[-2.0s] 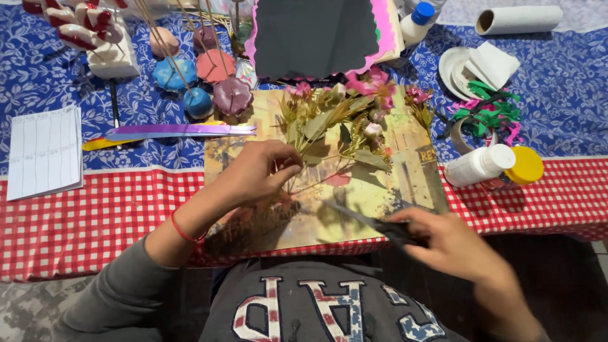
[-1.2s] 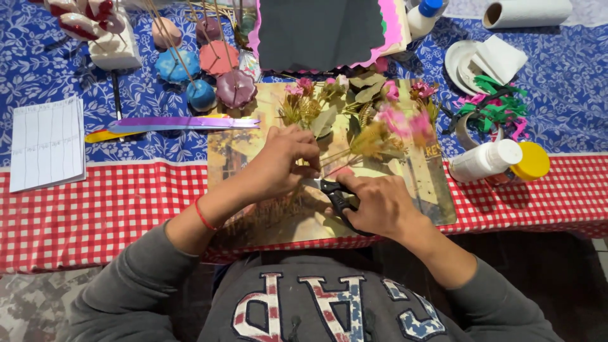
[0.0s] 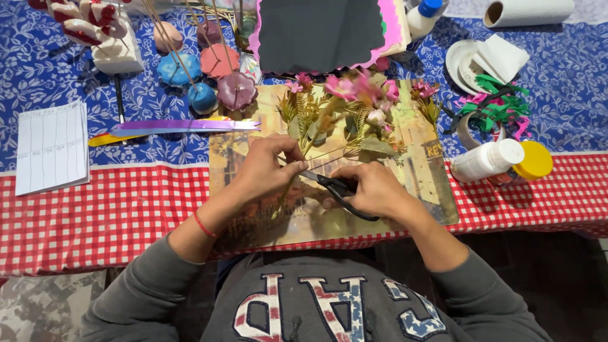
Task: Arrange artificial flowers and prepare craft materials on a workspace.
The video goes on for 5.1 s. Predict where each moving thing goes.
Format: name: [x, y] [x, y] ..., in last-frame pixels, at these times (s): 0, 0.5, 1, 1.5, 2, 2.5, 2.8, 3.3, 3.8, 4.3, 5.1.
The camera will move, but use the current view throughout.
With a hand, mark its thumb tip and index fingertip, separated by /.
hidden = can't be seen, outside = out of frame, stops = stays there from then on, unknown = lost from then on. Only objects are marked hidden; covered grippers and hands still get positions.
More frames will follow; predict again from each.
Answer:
black-handled scissors: [333, 187] [333, 189] [330, 194] [334, 196] [354, 223] [353, 223] [348, 232] [340, 226] [328, 213] [372, 184] [384, 180]
leafy artificial flower bouquet: [328, 131] [328, 132] [327, 133] [324, 140] [324, 144] [323, 140] [320, 139] [324, 136] [343, 140] [314, 135] [329, 121]
pink daisy sprig: [347, 103] [350, 107] [240, 127] [253, 258] [261, 280] [230, 286] [217, 270] [235, 291] [239, 297] [176, 254] [426, 92]
pink daisy sprig: [295, 99] [293, 100] [293, 100] [294, 109] [308, 105] [304, 107] [290, 109] [290, 114] [318, 122] [306, 109] [307, 105]
left hand: [304, 166]/[299, 163] [305, 173]/[300, 171] [291, 178]/[284, 180] [283, 211]/[282, 206] [280, 212]/[279, 203] [280, 194]/[273, 191] [291, 199]/[286, 200] [302, 207]/[296, 211] [306, 217]/[302, 221] [253, 191]/[244, 185] [421, 164]/[419, 156]
right hand: [326, 206]/[331, 182] [339, 200]/[335, 178] [325, 212]/[335, 183] [352, 207]/[346, 182] [366, 243]/[363, 249] [364, 242]/[360, 249] [369, 241]/[354, 261] [366, 223]/[340, 260] [349, 216]/[326, 239] [392, 204]/[397, 187] [371, 224]/[381, 222]

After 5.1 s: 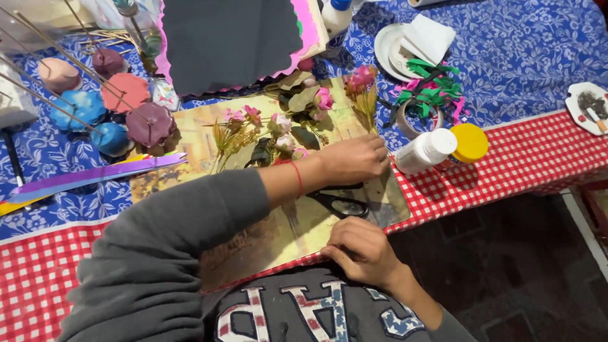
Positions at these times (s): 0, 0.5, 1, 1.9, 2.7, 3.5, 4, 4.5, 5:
black-handled scissors: [331, 199] [313, 200] [310, 221] stops
leafy artificial flower bouquet: [261, 144] [254, 157] [255, 167] [238, 149] [279, 146] [270, 153] [282, 155] [279, 147] [284, 151]
pink daisy sprig: [363, 95] [342, 116] [358, 107] [349, 117] stops
pink daisy sprig: [233, 131] [234, 131] [230, 128] [168, 154] [215, 190] [181, 328] [166, 331] [160, 224] [285, 135]
left hand: [371, 170]/[368, 162] [205, 195]/[184, 192] [206, 214]/[199, 216] [223, 245]/[215, 222] [230, 231]/[235, 224] [225, 240]/[235, 229] [229, 250]/[243, 235] [235, 244]/[243, 226] [238, 247]/[247, 233]
right hand: [323, 249]/[333, 246] [327, 200]/[331, 191] [371, 147]/[372, 139] [219, 261]/[216, 231] [230, 232]/[230, 222] [229, 266]/[214, 252] [242, 256]/[223, 250] [239, 230]/[234, 221] [245, 233]/[243, 228]

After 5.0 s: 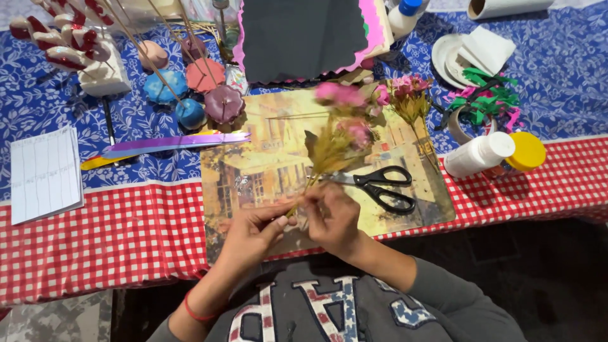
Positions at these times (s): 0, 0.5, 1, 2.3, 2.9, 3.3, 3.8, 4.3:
pink daisy sprig: [340, 123] [248, 204] [222, 268] [212, 248] [272, 233] [358, 128] [371, 132] [393, 146]
left hand: [286, 223]/[295, 212] [285, 220]/[279, 205] [291, 221]/[297, 205] [292, 222]/[302, 208] [287, 217]/[295, 203] stops
right hand: [299, 205]/[299, 199] [299, 207]/[301, 203] [291, 221]/[289, 207] [289, 223]/[289, 213] [298, 205]/[305, 205] [311, 186]/[319, 193] [307, 198]/[310, 198] [309, 196]/[313, 197]

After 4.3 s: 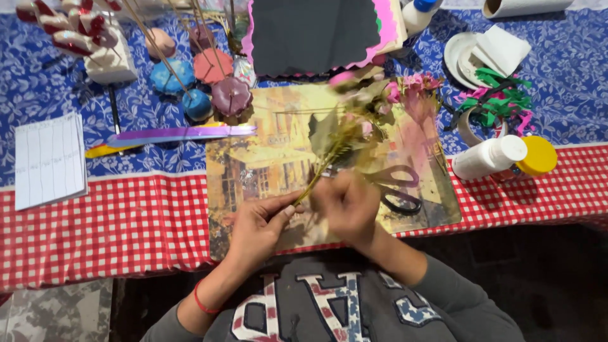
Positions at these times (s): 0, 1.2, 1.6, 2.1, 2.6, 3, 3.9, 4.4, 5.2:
leafy artificial flower bouquet: [338, 133] [340, 132] [341, 126] [343, 124] [330, 120] [338, 122] [334, 119] [323, 113] [341, 108]
pink daisy sprig: [404, 143] [383, 137] [260, 290] [362, 102] [342, 283] [416, 182] [397, 151] [361, 165] [409, 169]
left hand: [292, 210]/[301, 193] [294, 206]/[303, 190] [291, 205]/[300, 190] [294, 200]/[295, 192] [290, 194]/[292, 192] [292, 196]/[294, 192] [292, 196]/[293, 192] [291, 193]/[289, 187] [298, 194]/[297, 183]
right hand: [317, 190]/[321, 191] [317, 188]/[324, 195] [287, 219]/[295, 215] [317, 158]/[319, 164] [302, 212]/[313, 218] [326, 183]/[331, 184] [340, 168]/[340, 181] [329, 178]/[329, 195] [310, 185]/[312, 176]

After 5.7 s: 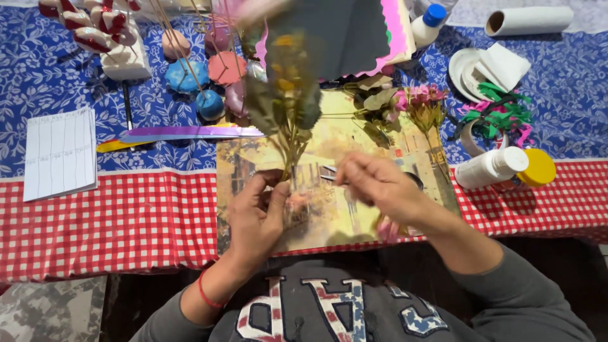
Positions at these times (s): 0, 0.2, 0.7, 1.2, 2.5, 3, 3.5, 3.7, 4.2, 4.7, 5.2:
black-handled scissors: [380, 182] [380, 182] [380, 182] [380, 182] [369, 186] [372, 178] [397, 147] [419, 141] stops
leafy artificial flower bouquet: [287, 90] [292, 98] [276, 104] [267, 106] outside [39, 57] hidden hidden hidden hidden hidden
pink daisy sprig: [420, 110] [420, 110] [420, 110] [420, 110] [420, 110] [420, 110] [420, 110] [420, 110] [423, 97] [430, 98] [451, 74]
pink daisy sprig: [391, 226] [426, 136] [457, 110] [442, 132] [442, 132] [442, 132] [442, 132] [455, 101] [445, 97] [448, 96] [470, 70]
dark pink daisy sprig: [430, 106] [430, 106] [430, 106] [430, 106] [430, 106] [430, 106] [430, 106] [430, 106] [434, 96] [439, 96] [457, 72]
bunch of artificial rose stems: [376, 103] [376, 103] [376, 103] [376, 103] [376, 103] [376, 103] [376, 103] [376, 103] [379, 91] [377, 87] [378, 119]
left hand: [285, 187]/[283, 178] [275, 193]/[275, 187] [261, 195]/[269, 189] [279, 193]/[287, 188] outside/[4, 150] [43, 105]/[41, 105] [221, 159]/[225, 142] [318, 142]/[326, 129] [344, 100]/[351, 78] [343, 89]/[347, 84] [352, 114]/[361, 87]
right hand: [347, 173]/[344, 191] [434, 110]/[428, 115] [441, 146]/[445, 141] [398, 200]/[385, 223] [380, 182]/[375, 175] [373, 200]/[372, 177] [399, 163]/[400, 148] [421, 140]/[433, 129] [430, 128]/[446, 115] [438, 128]/[451, 114] [459, 113]/[477, 91]

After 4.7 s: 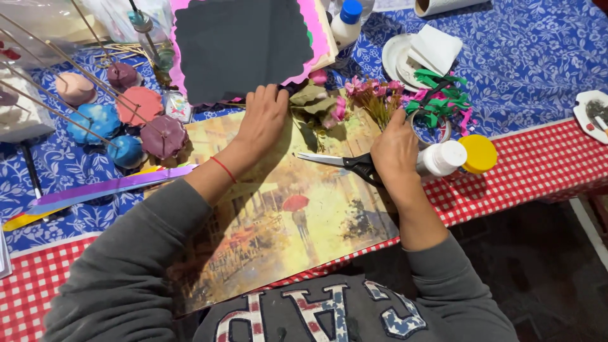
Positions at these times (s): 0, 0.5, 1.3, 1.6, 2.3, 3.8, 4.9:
pink daisy sprig: [372, 103] [385, 82] [316, 129] [364, 99] [429, 80] hidden hidden
pink daisy sprig: [389, 101] [403, 79] [335, 127] [390, 88] [419, 61] hidden hidden
dark pink daisy sprig: [381, 100] [392, 78] [306, 134] [353, 106] [434, 96] hidden hidden
bunch of artificial rose stems: [313, 103] [312, 149] [190, 181] [189, 209] [204, 229] [361, 103] [378, 92]
left hand: [279, 109]/[282, 103] [286, 145]/[287, 118] [205, 210]/[202, 202] [201, 230]/[193, 220] [209, 255]/[200, 232] [346, 171]/[346, 159] [82, 244]/[78, 229]
right hand: [387, 132]/[397, 117] [402, 120]/[415, 96] [350, 156]/[355, 146] [384, 117]/[386, 109] [437, 77]/[439, 79] [337, 161]/[320, 142] [408, 91]/[382, 73]

